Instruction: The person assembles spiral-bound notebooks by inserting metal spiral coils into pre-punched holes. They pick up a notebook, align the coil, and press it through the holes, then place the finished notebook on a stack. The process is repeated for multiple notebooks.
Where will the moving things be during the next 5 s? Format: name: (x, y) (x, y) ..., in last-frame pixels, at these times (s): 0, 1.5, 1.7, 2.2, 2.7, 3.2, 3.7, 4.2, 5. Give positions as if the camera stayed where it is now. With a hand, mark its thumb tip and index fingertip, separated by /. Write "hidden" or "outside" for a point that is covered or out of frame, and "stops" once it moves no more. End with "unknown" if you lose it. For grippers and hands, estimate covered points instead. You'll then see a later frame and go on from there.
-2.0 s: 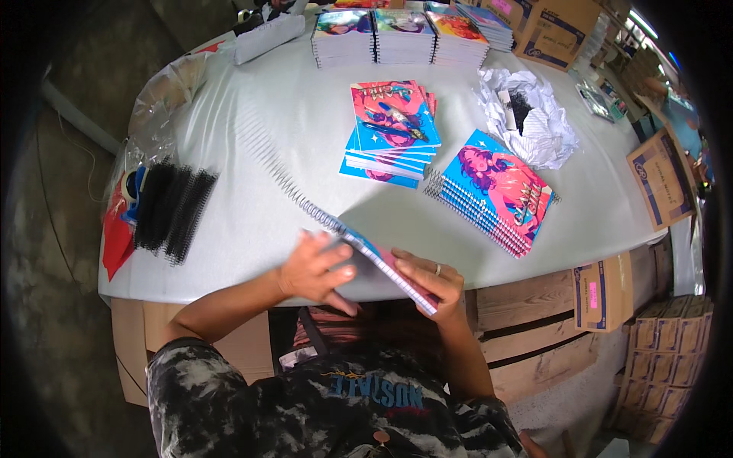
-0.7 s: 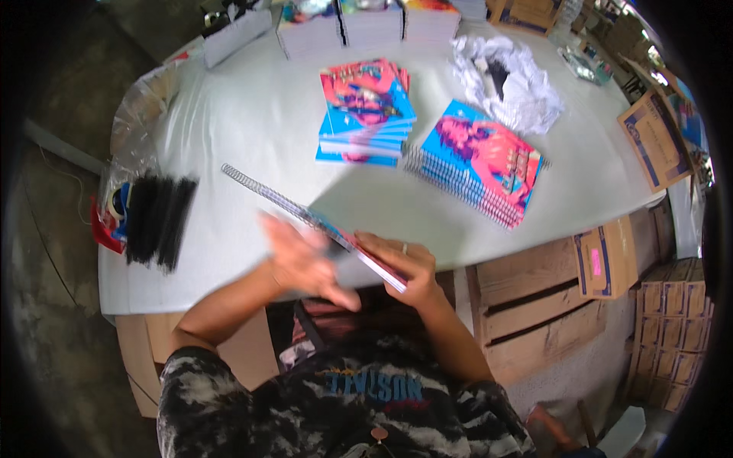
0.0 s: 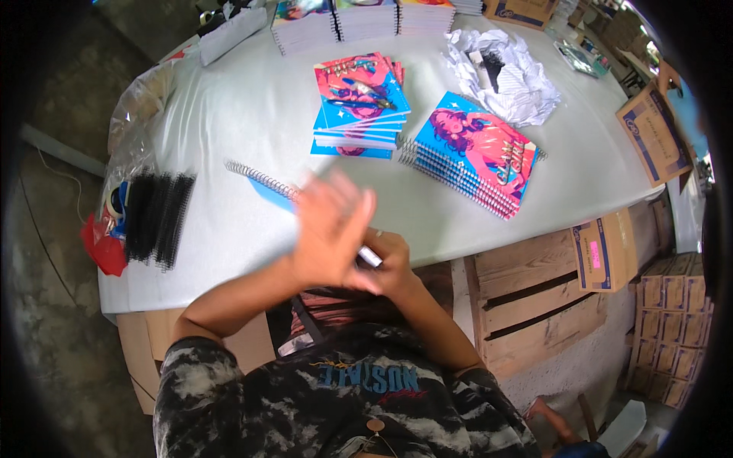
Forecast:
pink and blue notebook: (315, 223) (388, 265) (400, 264) (497, 129) (481, 144) (480, 158) (473, 158) stops
black spiral coil: (291, 194) (430, 235) (442, 241) (518, 93) (497, 116) (494, 125) stops
pink and blue notebook: (356, 90) (356, 90) (356, 90) (356, 90) (356, 90) (356, 90) (353, 93) (335, 225) (343, 213)
left hand: (376, 294)/(367, 222) (371, 213)/(378, 203) (375, 222)/(380, 212) (458, 95)/(441, 74) (434, 128)/(420, 120) (433, 154)/(421, 133) (320, 108)/(331, 95) (286, 240)/(288, 221) (169, 236)/(171, 240)
right hand: (346, 261)/(342, 226) (383, 223)/(396, 214) (381, 232)/(400, 222) (583, 217)/(579, 193) (516, 187)/(527, 185) (516, 206)/(527, 195) (475, 229)/(515, 208) (379, 237)/(384, 222) (382, 228)/(377, 206)

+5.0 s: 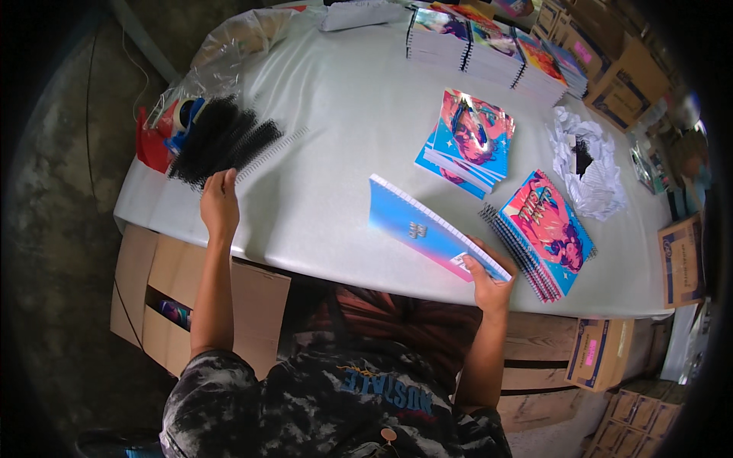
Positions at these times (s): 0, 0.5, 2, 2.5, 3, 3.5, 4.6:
pink and blue notebook: (433, 230) (452, 234) (462, 245) (464, 240) (463, 243) (452, 255) (428, 264)
black spiral coil: (270, 155) (304, 172) (393, 157) (415, 167) (418, 170) (403, 176) (381, 192)
left hand: (234, 173)/(232, 178) (314, 181)/(324, 160) (413, 180)/(423, 174) (422, 180)/(429, 165) (418, 185)/(426, 170) (399, 266)/(420, 204) (401, 259)/(384, 160)
right hand: (465, 258)/(469, 237) (480, 263)/(487, 245) (487, 275)/(489, 258) (486, 273)/(486, 253) (482, 279)/(483, 258) (470, 288)/(477, 268) (431, 290)/(442, 271)

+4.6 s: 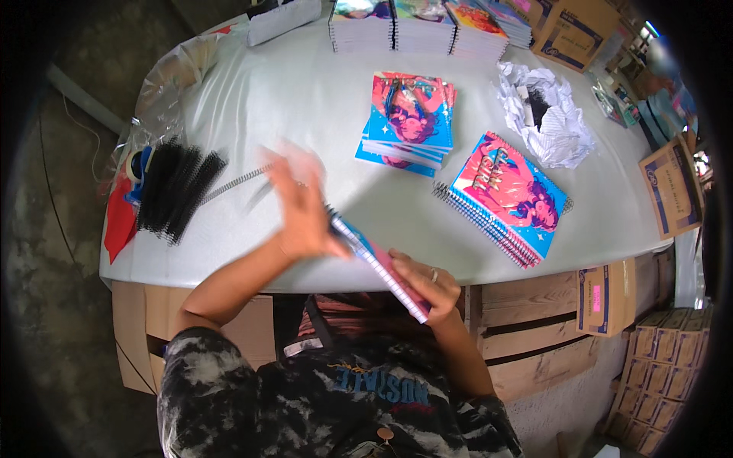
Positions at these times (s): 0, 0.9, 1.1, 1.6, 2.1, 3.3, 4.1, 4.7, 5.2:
pink and blue notebook: (378, 261) (386, 267) (398, 264) (386, 259) (366, 241) (350, 251) (410, 273) (550, 195) (525, 198)
black spiral coil: (315, 200) (311, 186) (321, 198) (331, 201) (329, 196) (341, 228) (449, 251) (520, 237) (498, 228)
left hand: (353, 261)/(307, 168) (365, 297)/(342, 216) (381, 258)/(371, 205) (365, 327)/(392, 282) (391, 290)/(370, 197) (417, 312)/(414, 224) (401, 234)/(403, 221) (509, 124)/(509, 93) (465, 184)/(456, 173)
right hand: (392, 285)/(397, 264) (400, 275)/(400, 254) (410, 263)/(411, 236) (410, 269)/(399, 247) (393, 265)/(388, 235) (383, 276)/(382, 247) (412, 245)/(426, 236) (568, 244)/(579, 248) (537, 243)/(554, 238)

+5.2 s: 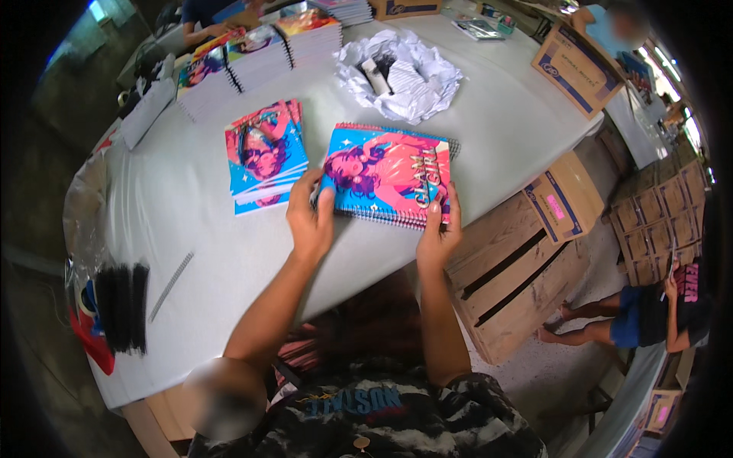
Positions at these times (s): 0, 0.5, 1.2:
pink and blue notebook: (386, 172) (384, 164) (362, 172)
black spiral coil: (378, 213) (380, 198) (355, 207)
left hand: (327, 190)/(318, 184) (316, 168)/(330, 176) (236, 192)/(236, 175)
right hand: (434, 202)/(453, 187) (447, 190)/(454, 178) (392, 230)/(439, 202)

